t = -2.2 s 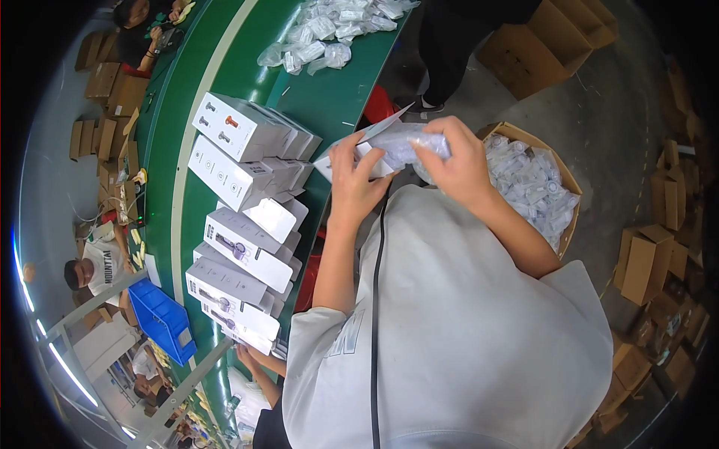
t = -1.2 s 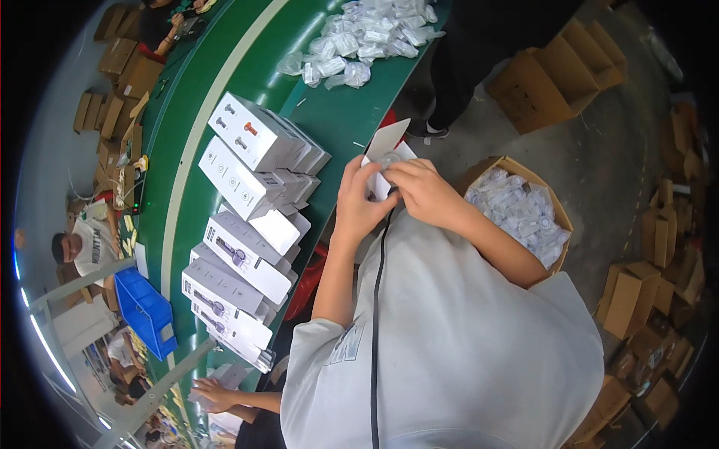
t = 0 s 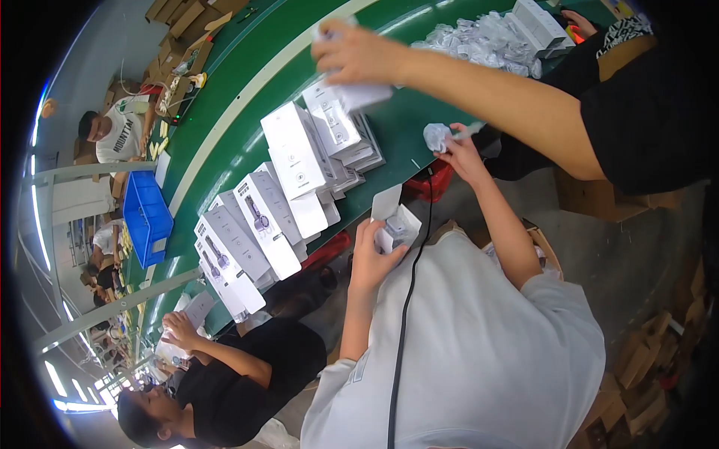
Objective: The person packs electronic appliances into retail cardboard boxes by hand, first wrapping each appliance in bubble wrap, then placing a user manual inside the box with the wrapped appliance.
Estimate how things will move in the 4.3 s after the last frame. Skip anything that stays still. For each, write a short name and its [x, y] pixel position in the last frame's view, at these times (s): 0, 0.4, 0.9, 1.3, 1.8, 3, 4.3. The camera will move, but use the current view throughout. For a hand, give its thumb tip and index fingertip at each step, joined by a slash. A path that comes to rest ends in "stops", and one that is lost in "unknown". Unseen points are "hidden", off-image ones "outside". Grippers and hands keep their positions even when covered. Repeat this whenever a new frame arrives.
white retail box: [395, 224] [414, 209] [416, 206] [424, 214] [426, 213] [431, 212] [431, 247]
bubble-wrapped appliance: [397, 228] [416, 213] [419, 205] hidden hidden hidden hidden
bagged white cable: [438, 137] [465, 175] [452, 192] [436, 203] [433, 204] [439, 200] hidden
left hand: [402, 252]/[379, 226] [414, 234]/[402, 200] [421, 228]/[403, 192] [430, 233]/[421, 201] [434, 234]/[421, 203] [442, 236]/[432, 198] [434, 216]/[422, 202]
right hand: [445, 138]/[441, 129] [479, 171]/[473, 163] [451, 199]/[456, 186] [437, 212]/[443, 194] [440, 219]/[442, 208] [446, 208]/[449, 202] [449, 210]/[449, 207]

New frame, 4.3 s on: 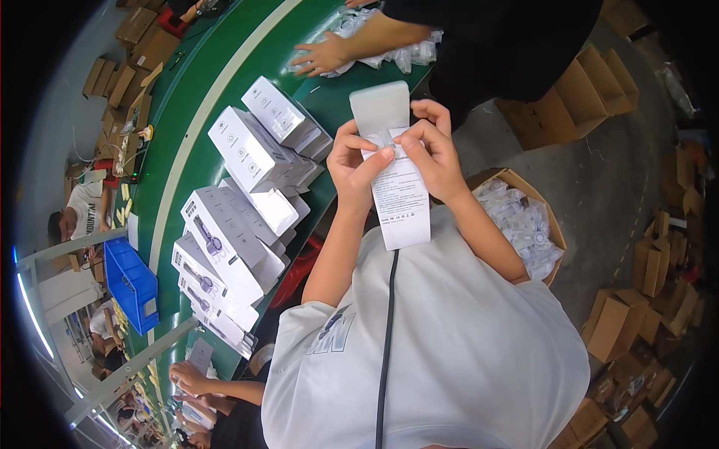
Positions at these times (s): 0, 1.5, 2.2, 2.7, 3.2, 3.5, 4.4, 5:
white retail box: [399, 185] [387, 196] [335, 82] [337, 107] [328, 108] stops
white retail box: [271, 207] [271, 207] [271, 207] [261, 182] [256, 183] [259, 187] [257, 196] [385, 145]
left hand: [390, 152]/[373, 144] [381, 160]/[383, 143] [260, 233]/[251, 227] [302, 216]/[288, 196] [287, 218]/[269, 201] [283, 231]/[266, 212] [259, 293]/[246, 281] [349, 164]/[300, 124]
right hand: [402, 143]/[400, 141] [405, 165]/[403, 137] [360, 100]/[371, 72] [350, 116]/[358, 101] [347, 116]/[350, 101] [345, 112]/[343, 101] [367, 144]/[367, 109] [394, 179]/[378, 138]

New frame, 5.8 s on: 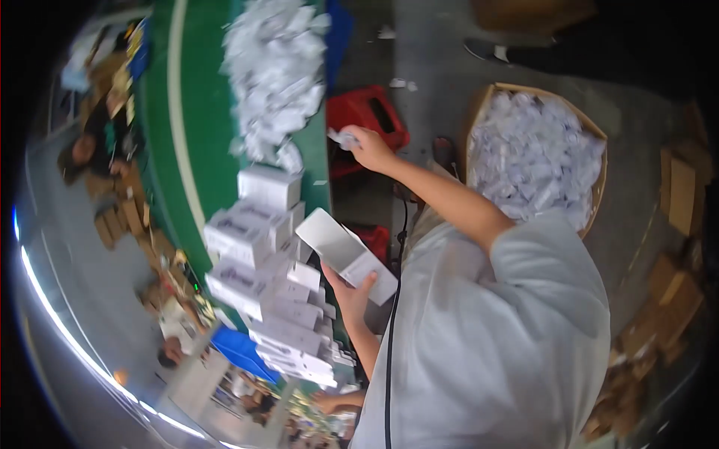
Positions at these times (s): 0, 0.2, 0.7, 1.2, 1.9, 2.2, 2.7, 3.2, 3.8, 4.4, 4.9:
white retail box: [351, 258] [389, 236] [381, 235] [380, 232] [387, 219] [406, 200] [398, 167] [359, 200] [352, 244] [344, 247] [350, 251]
bagged white cable: [343, 138] [472, 146] [496, 193] [502, 192] [503, 209] [524, 185] [535, 208] [369, 299] [365, 295] [371, 263] [369, 277]
bubble-wrapped appliance: hidden hidden hidden [486, 205] [494, 200] [514, 170] [524, 134] [309, 253] [313, 270] [346, 236] [346, 261]
left hand: [372, 271]/[321, 252] [396, 268]/[361, 228] [388, 254]/[364, 216] [387, 250]/[364, 213] [388, 237]/[368, 194] [403, 226]/[382, 175] [411, 201]/[355, 146] [383, 222]/[306, 183] [373, 251]/[319, 217] [367, 262]/[330, 240] [377, 267]/[330, 254]
right hand: [350, 145]/[350, 135] [470, 143]/[475, 142] [490, 187]/[494, 198] [498, 185]/[500, 193] [493, 205]/[497, 209] [522, 182]/[527, 181] [601, 180]/[589, 163] [385, 275]/[339, 270] [351, 292]/[358, 276] [373, 266]/[368, 257] [372, 286]/[361, 270]

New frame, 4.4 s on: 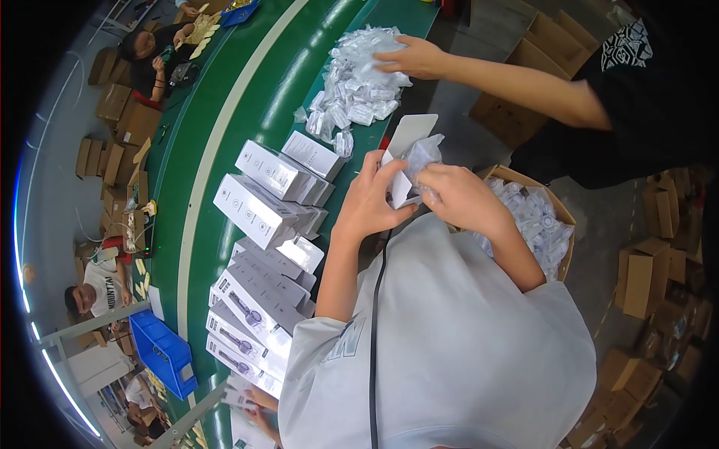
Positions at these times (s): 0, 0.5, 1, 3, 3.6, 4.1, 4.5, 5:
white retail box: [404, 180] [410, 190] [419, 193] [410, 189] [426, 216] [437, 216] stops
bubble-wrapped appliance: [420, 159] [415, 176] [418, 185] [409, 186] hidden hidden hidden hidden
left hand: [412, 207]/[404, 161] [417, 217]/[395, 177] [417, 221]/[410, 186] [419, 214]/[391, 175] [414, 191]/[403, 180] [413, 172]/[401, 177] [425, 185]/[415, 172] [431, 168]/[424, 162]
right hand: [430, 194]/[427, 186] [427, 208]/[420, 194] [430, 206]/[424, 192] [422, 190]/[420, 157] [422, 187]/[420, 187] [427, 168]/[430, 168] [436, 177]/[437, 169] [444, 170]/[442, 164]

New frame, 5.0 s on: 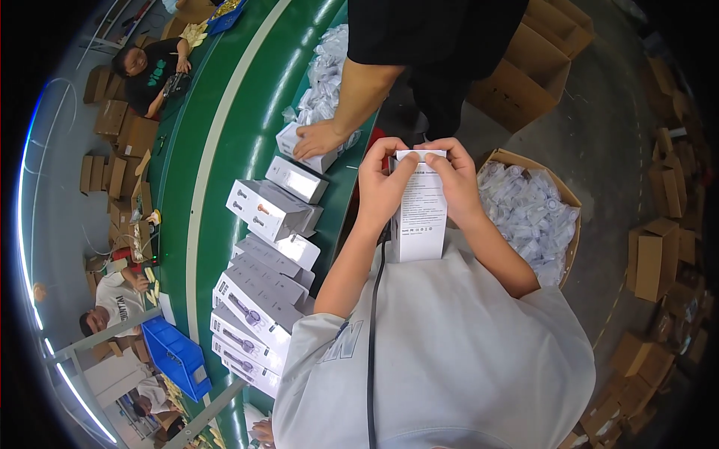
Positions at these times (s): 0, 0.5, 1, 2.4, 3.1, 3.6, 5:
white retail box: [420, 205] [419, 207] [378, 210] [333, 180] [298, 183] stops
white retail box: [258, 301] [258, 301] [258, 301] [256, 303] [244, 280] [341, 203] [401, 244]
left hand: [414, 157]/[407, 151] [416, 168]/[417, 157] [377, 180]/[376, 168] [277, 312]/[261, 318] [268, 293]/[242, 298] [299, 245]/[305, 220] [388, 268]/[390, 231]
right hand: [430, 157]/[427, 152] [446, 165]/[439, 166] [406, 168]/[395, 162] [342, 182]/[334, 146] [300, 172]/[299, 148] [342, 140]/[326, 138] [456, 249]/[462, 253]

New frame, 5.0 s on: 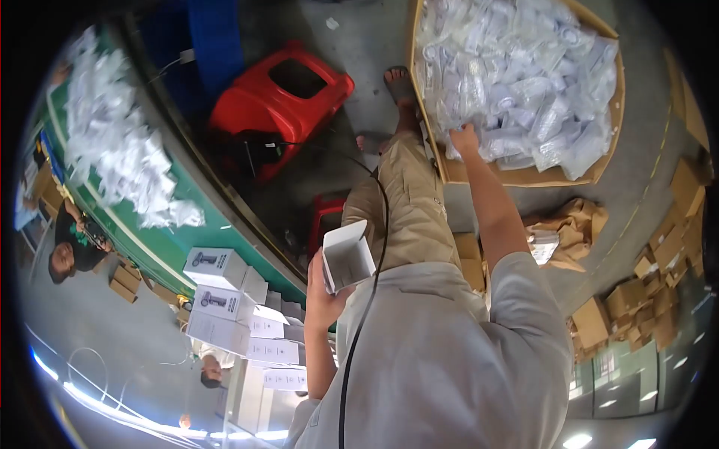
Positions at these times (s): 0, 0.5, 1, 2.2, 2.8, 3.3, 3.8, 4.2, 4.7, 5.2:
white retail box: [347, 258] [346, 250] [348, 253] [233, 372] [245, 373] [239, 379] [240, 383] [250, 369] [255, 362] [260, 341]
bubble-wrapped appliance: hidden [446, 112] [466, 140] [216, 407] [240, 379] [225, 374] [231, 377] [247, 356] [257, 325] [273, 308]
left hand: [351, 287]/[325, 247] [354, 284]/[325, 242] [354, 277]/[321, 234] [279, 330]/[209, 328] [288, 320]/[238, 338] [272, 322]/[224, 349] [277, 328]/[228, 350] [282, 315]/[240, 339] [291, 316]/[249, 332] [302, 309]/[260, 317]
right hand: [450, 130]/[461, 126] [436, 118]/[441, 116] [480, 133]/[479, 132] [225, 427]/[171, 409] [227, 388]/[209, 376] [232, 378]/[223, 369] [244, 382]/[220, 374] [256, 356]/[221, 351] [267, 329]/[253, 324] [223, 273]/[210, 258]

